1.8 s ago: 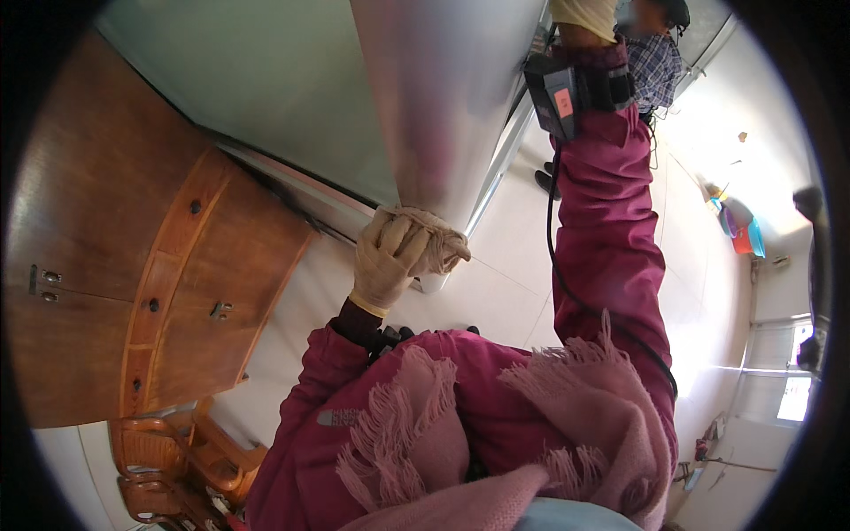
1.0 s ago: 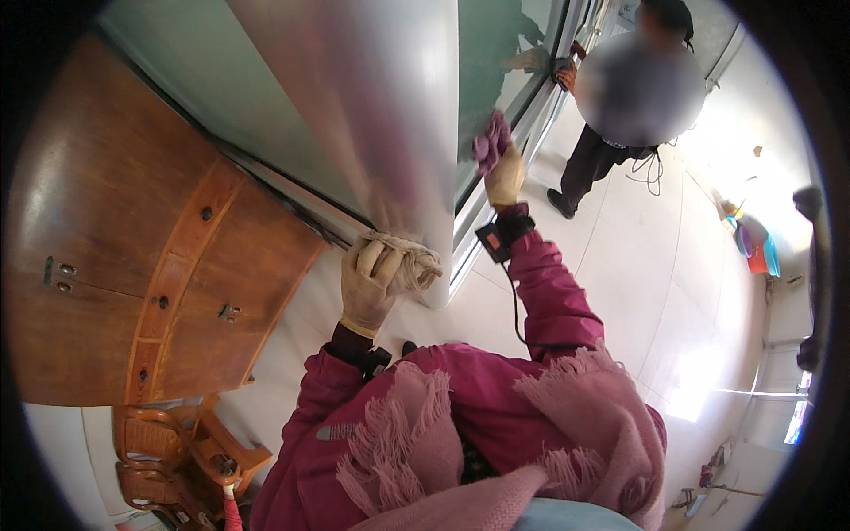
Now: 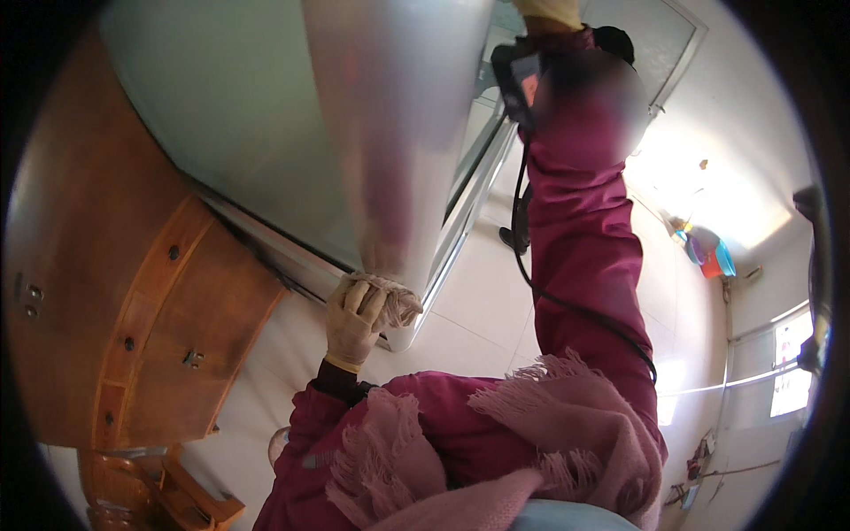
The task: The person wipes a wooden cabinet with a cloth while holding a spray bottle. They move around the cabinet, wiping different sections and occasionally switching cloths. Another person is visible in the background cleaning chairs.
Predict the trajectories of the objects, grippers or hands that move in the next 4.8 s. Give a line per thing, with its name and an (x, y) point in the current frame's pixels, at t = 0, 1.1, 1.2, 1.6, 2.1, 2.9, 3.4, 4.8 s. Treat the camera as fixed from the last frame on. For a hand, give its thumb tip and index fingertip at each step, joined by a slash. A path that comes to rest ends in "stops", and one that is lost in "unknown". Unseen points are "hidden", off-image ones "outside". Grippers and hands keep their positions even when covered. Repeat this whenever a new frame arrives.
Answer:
purple cloth: hidden (425, 243) (424, 249) (417, 260) (419, 248) (413, 262) (426, 304) (415, 289)
beige cloth: (392, 300) (379, 304) (381, 305) (378, 307) (380, 311) (380, 310) (314, 356) (258, 393)
left hand: (379, 309)/(384, 289) (367, 311)/(372, 292) (367, 310)/(372, 291) (367, 311)/(368, 293) (371, 318)/(371, 298) (369, 315)/(366, 298) (316, 343)/(308, 338) (261, 385)/(258, 380)

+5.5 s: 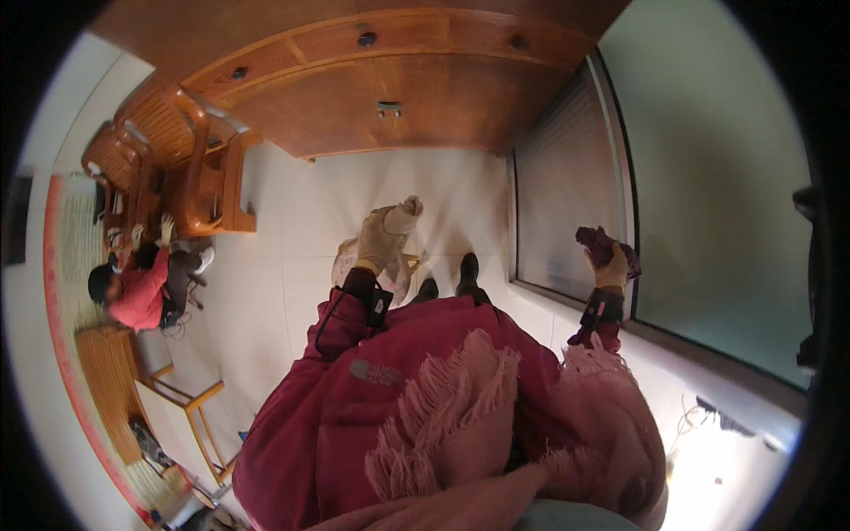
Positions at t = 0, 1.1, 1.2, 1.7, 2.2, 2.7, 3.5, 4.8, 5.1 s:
purple cloth: (604, 248) (536, 143) (538, 138) (487, 92) (384, 45) (555, 27) outside outside outside
beige cloth: (397, 228) (367, 227) (362, 229) (349, 257) (357, 258) (366, 204) (405, 117) (392, 157) (406, 152)
left hand: (408, 227)/(398, 210) (373, 224)/(364, 214) (369, 232)/(355, 219) (355, 255)/(338, 246) (365, 262)/(344, 255) (369, 203)/(352, 193) (410, 116)/(398, 104) (404, 145)/(393, 150) (413, 153)/(396, 140)
right hand: (616, 239)/(605, 235) (543, 138)/(555, 144) (536, 133)/(551, 137) (489, 85)/(494, 85) (390, 29)/(386, 38) (557, 16)/(568, 18) outside (450, 6)/outside outside

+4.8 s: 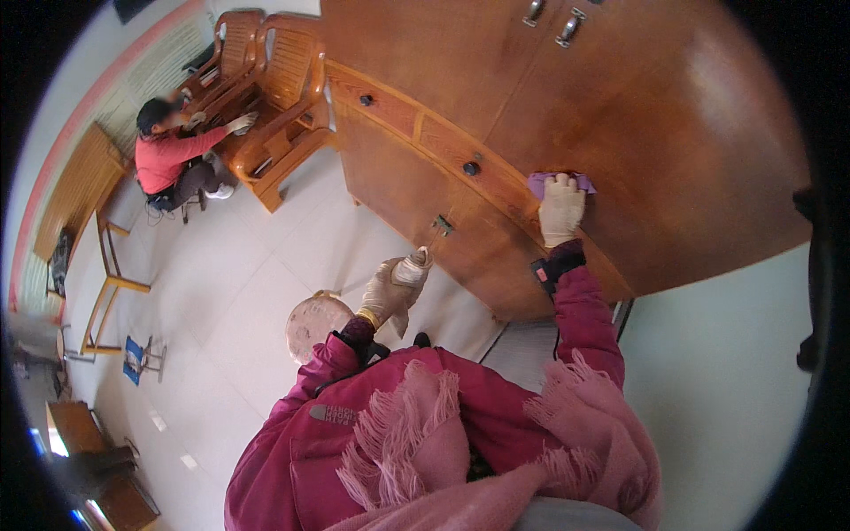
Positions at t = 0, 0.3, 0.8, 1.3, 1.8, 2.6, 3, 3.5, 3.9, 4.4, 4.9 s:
purple cloth: (558, 183) (675, 201) (659, 226) (710, 224) (674, 148) (757, 91) (565, 90) (666, 249) (622, 268) (533, 176) (718, 242)
beige cloth: (410, 275) (423, 278) (457, 279) (449, 282) (440, 278) (433, 280) (416, 280) (413, 283) (407, 288) (401, 287) (415, 292)
left hand: (426, 276)/(416, 269) (427, 284)/(424, 262) (455, 289)/(458, 260) (454, 290)/(455, 262) (441, 289)/(439, 261) (436, 288)/(432, 264) (418, 288)/(414, 263) (415, 292)/(411, 268) (408, 295)/(407, 271) (401, 296)/(401, 272) (417, 297)/(413, 273)
right hand: (552, 192)/(553, 184) (675, 217)/(690, 201) (651, 240)/(666, 234) (725, 241)/(731, 240) (664, 164)/(684, 158) (745, 94)/(752, 86) (571, 107)/(571, 93) (656, 255)/(674, 248) (612, 265)/(625, 270) (542, 185)/(553, 179) (718, 235)/(715, 244)

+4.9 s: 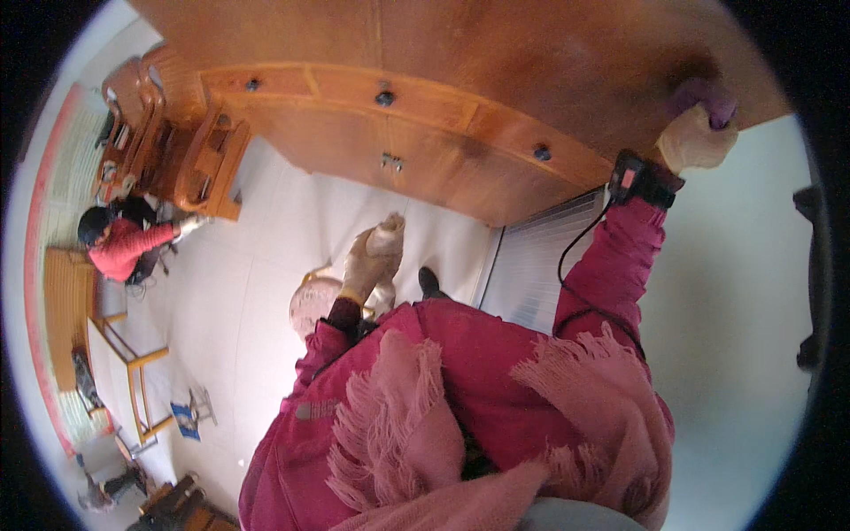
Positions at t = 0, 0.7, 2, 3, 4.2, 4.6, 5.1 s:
purple cloth: (704, 101) (494, 108) (456, 150) (313, 97) (320, 128) (334, 123) (322, 126)
beige cloth: (385, 246) (380, 256) (346, 272) (304, 270) (291, 231) (255, 254) (236, 282)
left hand: (390, 251)/(377, 227) (389, 262)/(376, 240) (355, 275)/(335, 263) (312, 274)/(292, 269) (297, 232)/(289, 225) (261, 251)/(246, 257) (237, 277)/(226, 284)
right hand: (702, 93)/(701, 103) (494, 113)/(490, 99) (462, 134)/(457, 134) (321, 91)/(318, 84) (329, 119)/(323, 110) (339, 109)/(338, 105) (326, 116)/(330, 111)

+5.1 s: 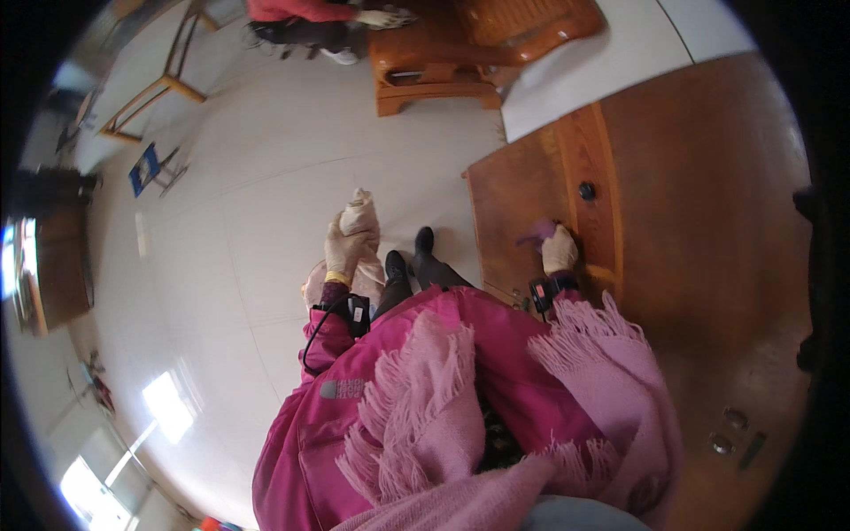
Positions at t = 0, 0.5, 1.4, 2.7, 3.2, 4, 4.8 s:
purple cloth: (539, 232) (516, 197) (531, 162) (679, 105) (707, 363) (786, 151) (736, 516)
beige cloth: (360, 226) (391, 182) (468, 113) (506, 114) (507, 126) (506, 121) (511, 129)
left hand: (368, 230)/(348, 210) (398, 191)/(381, 167) (463, 117)/(473, 105) (502, 118)/(517, 113) (501, 127)/(521, 123) (504, 123)/(520, 119) (506, 132)/(522, 128)
right hand: (551, 236)/(554, 233) (528, 205)/(532, 202) (536, 169)/(536, 169) (676, 124)/(694, 105) (708, 381)/(719, 400) unknown

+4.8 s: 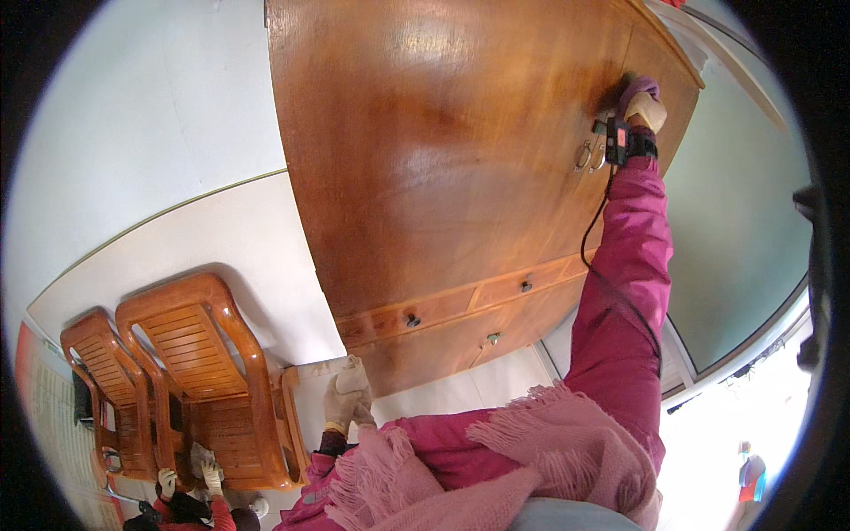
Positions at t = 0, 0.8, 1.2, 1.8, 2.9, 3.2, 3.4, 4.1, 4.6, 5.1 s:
purple cloth: (637, 93) outside (393, 64) (585, 84) (536, 203) (534, 212) (464, 218) (501, 244) (472, 257) (458, 269)
beige cloth: (353, 384) (347, 392) (342, 394) (350, 396) (357, 404) (357, 404) (356, 403) (377, 340) (384, 342) (341, 354)
left hand: (358, 389)/(348, 373) (350, 398)/(340, 383) (348, 400)/(341, 385) (354, 400)/(346, 385) (361, 406)/(352, 390) (361, 410)/(350, 392) (359, 406)/(345, 387) (380, 334)/(364, 319) (385, 331)/(374, 328) (339, 350)/(344, 347)
right hand: (642, 85)/(643, 93) outside (414, 75)/(376, 36) (578, 84)/(596, 65) (537, 201)/(549, 186) (527, 214)/(544, 201) (454, 229)/(469, 195) (504, 237)/(509, 221) (468, 259)/(475, 242) (462, 281)/(457, 259)

